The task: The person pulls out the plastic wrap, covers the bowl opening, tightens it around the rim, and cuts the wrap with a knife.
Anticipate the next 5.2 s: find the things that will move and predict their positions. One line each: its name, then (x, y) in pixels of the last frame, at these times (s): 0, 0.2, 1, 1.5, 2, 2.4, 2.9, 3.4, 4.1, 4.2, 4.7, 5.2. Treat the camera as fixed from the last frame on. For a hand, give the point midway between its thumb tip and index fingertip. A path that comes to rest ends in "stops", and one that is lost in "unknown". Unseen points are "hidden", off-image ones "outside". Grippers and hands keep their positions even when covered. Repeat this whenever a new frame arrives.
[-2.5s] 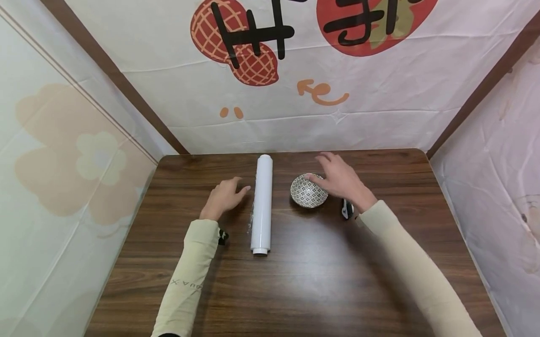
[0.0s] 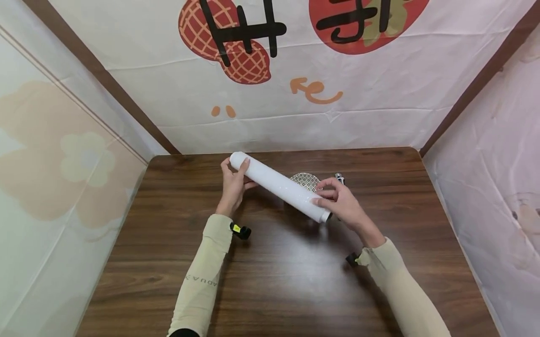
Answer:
white roll of plastic wrap: (280, 186) (285, 172) (303, 157) (308, 158) (306, 164) stops
black and silver utility knife: (341, 190) (341, 190) (341, 190) (341, 190) (341, 190) (341, 190) (347, 199) (367, 203) (366, 218) stops
left hand: (230, 158) (231, 152) (250, 155) (255, 157) (254, 166) (251, 162) (258, 165) (264, 161) (270, 164) (270, 164) (270, 165) (275, 165)
right hand: (305, 194) (314, 179) (339, 154) (339, 157) (336, 158) (332, 176) (334, 200) (353, 202) (329, 170) (329, 169) (330, 161) (329, 156)

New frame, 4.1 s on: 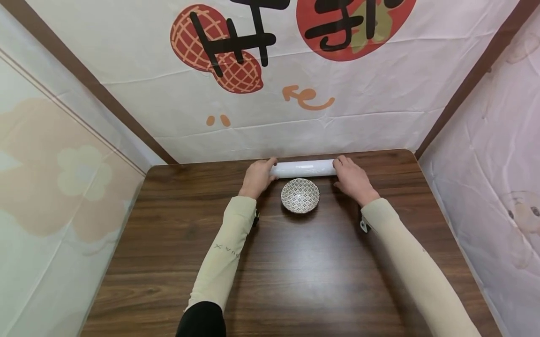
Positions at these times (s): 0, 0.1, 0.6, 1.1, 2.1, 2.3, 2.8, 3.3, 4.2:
left hand: (266, 170) (266, 171) (267, 171) (271, 171) (277, 167) (277, 165) (274, 163) (263, 165) (259, 165)
right hand: (325, 175) (325, 174) (325, 166) (325, 160) (321, 157) (321, 156) (321, 156) (322, 156) (319, 166)

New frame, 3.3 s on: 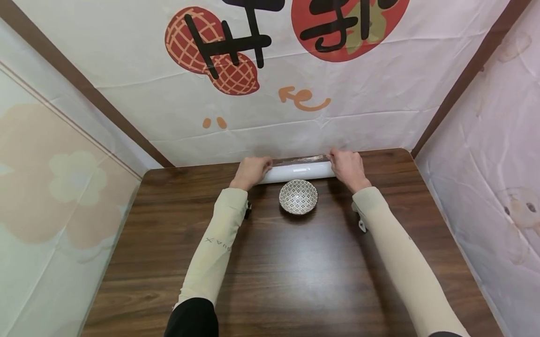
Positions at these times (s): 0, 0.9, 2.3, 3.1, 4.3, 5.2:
left hand: (261, 167) (256, 167) (252, 151) (247, 135) (237, 113) (232, 104)
right hand: (319, 157) (316, 167) (320, 147) (320, 132) (321, 104) (320, 95)

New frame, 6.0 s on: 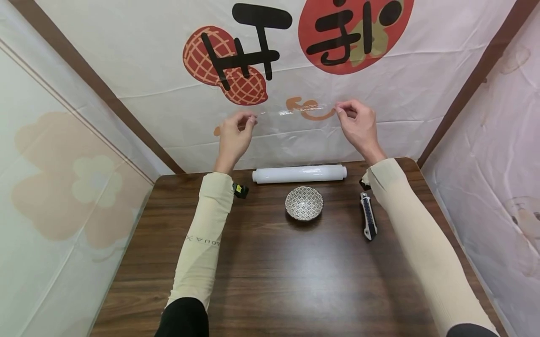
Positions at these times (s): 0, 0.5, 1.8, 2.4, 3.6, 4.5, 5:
left hand: (244, 118) (244, 133) (258, 196) (256, 212) (254, 227) (256, 233) (259, 229)
right hand: (324, 108) (329, 125) (339, 187) (339, 206) (339, 224) (332, 236) (327, 231)

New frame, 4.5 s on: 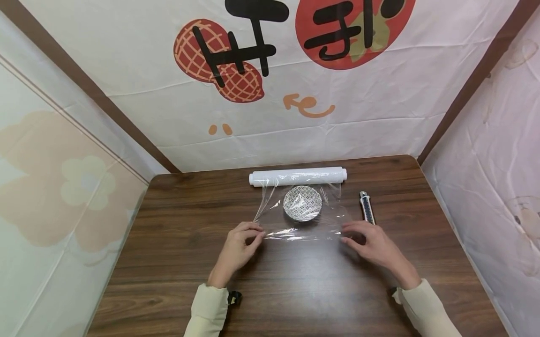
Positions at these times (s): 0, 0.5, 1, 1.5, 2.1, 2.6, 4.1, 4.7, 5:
left hand: (253, 235) (256, 230) (260, 214) (268, 198) (271, 194) (274, 194) (264, 203) (275, 200) (284, 214)
right hand: (331, 236) (326, 231) (319, 218) (314, 196) (307, 193) (310, 191) (314, 195) (303, 198) (298, 206)

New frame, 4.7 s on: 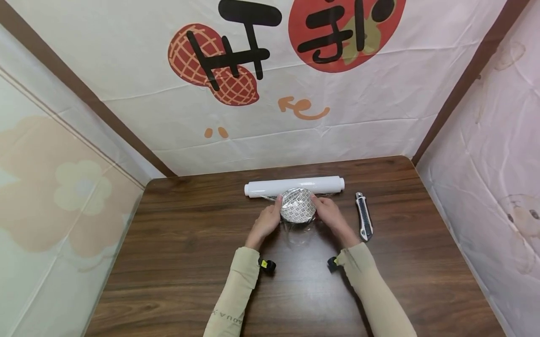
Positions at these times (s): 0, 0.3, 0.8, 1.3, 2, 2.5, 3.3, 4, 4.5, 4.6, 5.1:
left hand: (272, 203) (281, 216) (277, 219) (271, 222) (265, 216) (267, 218) (273, 221) (268, 220) (259, 213) (254, 212) (258, 222)
right hand: (299, 200) (295, 208) (299, 216) (302, 215) (306, 208) (307, 213) (303, 218) (304, 210) (315, 204) (318, 206) (308, 216)

